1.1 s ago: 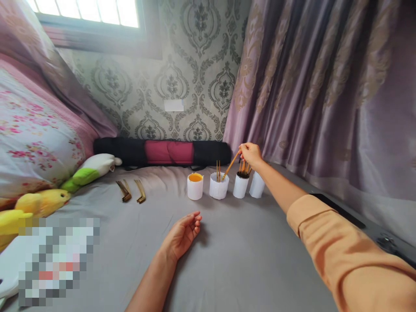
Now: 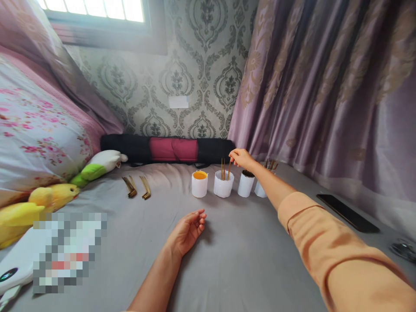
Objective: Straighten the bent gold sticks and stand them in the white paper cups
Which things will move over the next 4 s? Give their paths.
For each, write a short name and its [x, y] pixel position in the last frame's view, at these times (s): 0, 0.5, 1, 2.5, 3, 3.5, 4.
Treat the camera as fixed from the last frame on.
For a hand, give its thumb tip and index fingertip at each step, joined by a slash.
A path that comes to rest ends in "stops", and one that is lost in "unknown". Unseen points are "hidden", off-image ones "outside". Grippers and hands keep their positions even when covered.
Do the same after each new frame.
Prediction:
right hand: [231, 154]/[229, 157] [230, 157]/[227, 160] [227, 160]/[227, 162] [224, 165]/[223, 170] [224, 166]/[223, 170] [229, 163]/[227, 166] [230, 162]/[227, 168]

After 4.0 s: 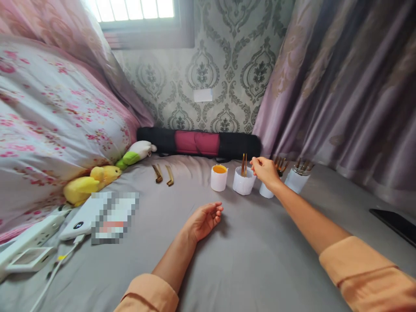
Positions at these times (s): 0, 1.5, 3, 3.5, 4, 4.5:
right hand: [253, 159]/[249, 164] [227, 196]/[225, 203] stops

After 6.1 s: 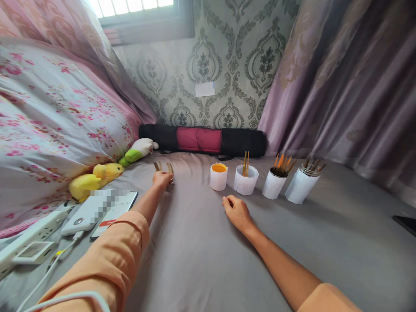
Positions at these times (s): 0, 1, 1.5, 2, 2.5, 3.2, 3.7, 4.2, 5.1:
gold stick: [172, 172] [179, 174] [185, 180] [191, 184] [198, 188] [204, 185] [215, 188] [225, 195] [226, 198]
right hand: [225, 198]/[224, 206] [224, 198]/[224, 206] [225, 199]/[224, 206] [224, 198]/[223, 206] [225, 198]/[223, 205] [225, 197]/[222, 204] [227, 193]/[222, 200] [229, 189]/[223, 197] [224, 193]/[225, 199]

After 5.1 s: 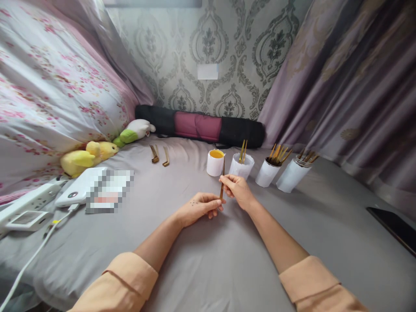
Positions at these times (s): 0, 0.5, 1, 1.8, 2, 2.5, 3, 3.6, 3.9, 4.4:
left hand: [221, 202]/[227, 204] [217, 197]/[223, 202] [214, 199]/[222, 198] [213, 203]/[219, 194] [213, 203]/[218, 193] [214, 203]/[218, 194] [216, 203]/[219, 195] stops
right hand: [221, 176]/[221, 182] [221, 177]/[219, 182] [220, 177]/[218, 182] [222, 177]/[218, 180] [222, 177]/[218, 180] [221, 178]/[218, 178] [223, 175]/[220, 176] [231, 163]/[230, 164] [237, 158]/[235, 158] [239, 155]/[236, 154]

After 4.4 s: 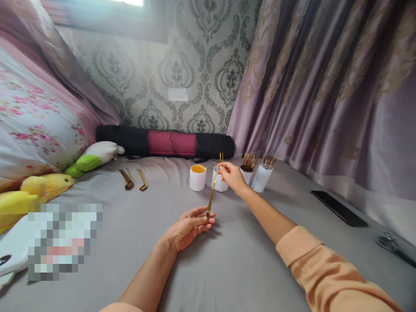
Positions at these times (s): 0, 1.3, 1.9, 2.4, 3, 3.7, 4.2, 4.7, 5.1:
gold stick: [213, 190] [217, 189] [234, 167] [240, 154] [235, 158] [230, 162] [227, 163] stops
left hand: [210, 219]/[210, 209] [208, 216]/[209, 210] [200, 209]/[202, 205] stops
right hand: [220, 167]/[217, 166] [224, 166]/[225, 167] [248, 149]/[249, 149] [254, 137]/[253, 137] [242, 141]/[240, 142] [232, 149]/[231, 150] [227, 153]/[226, 153] stops

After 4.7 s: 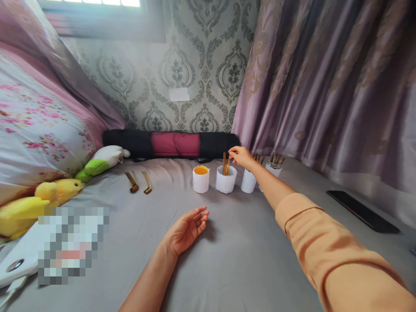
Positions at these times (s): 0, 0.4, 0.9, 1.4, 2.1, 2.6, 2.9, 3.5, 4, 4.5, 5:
right hand: [230, 153]/[228, 153] [229, 154]/[227, 152] [229, 156]/[227, 155] [227, 156]/[226, 158] [227, 159]/[227, 161] [231, 156]/[229, 156] [233, 154]/[231, 155] [240, 151]/[236, 153] [241, 156]/[240, 164] [233, 171]/[233, 178] [215, 186]/[214, 195]

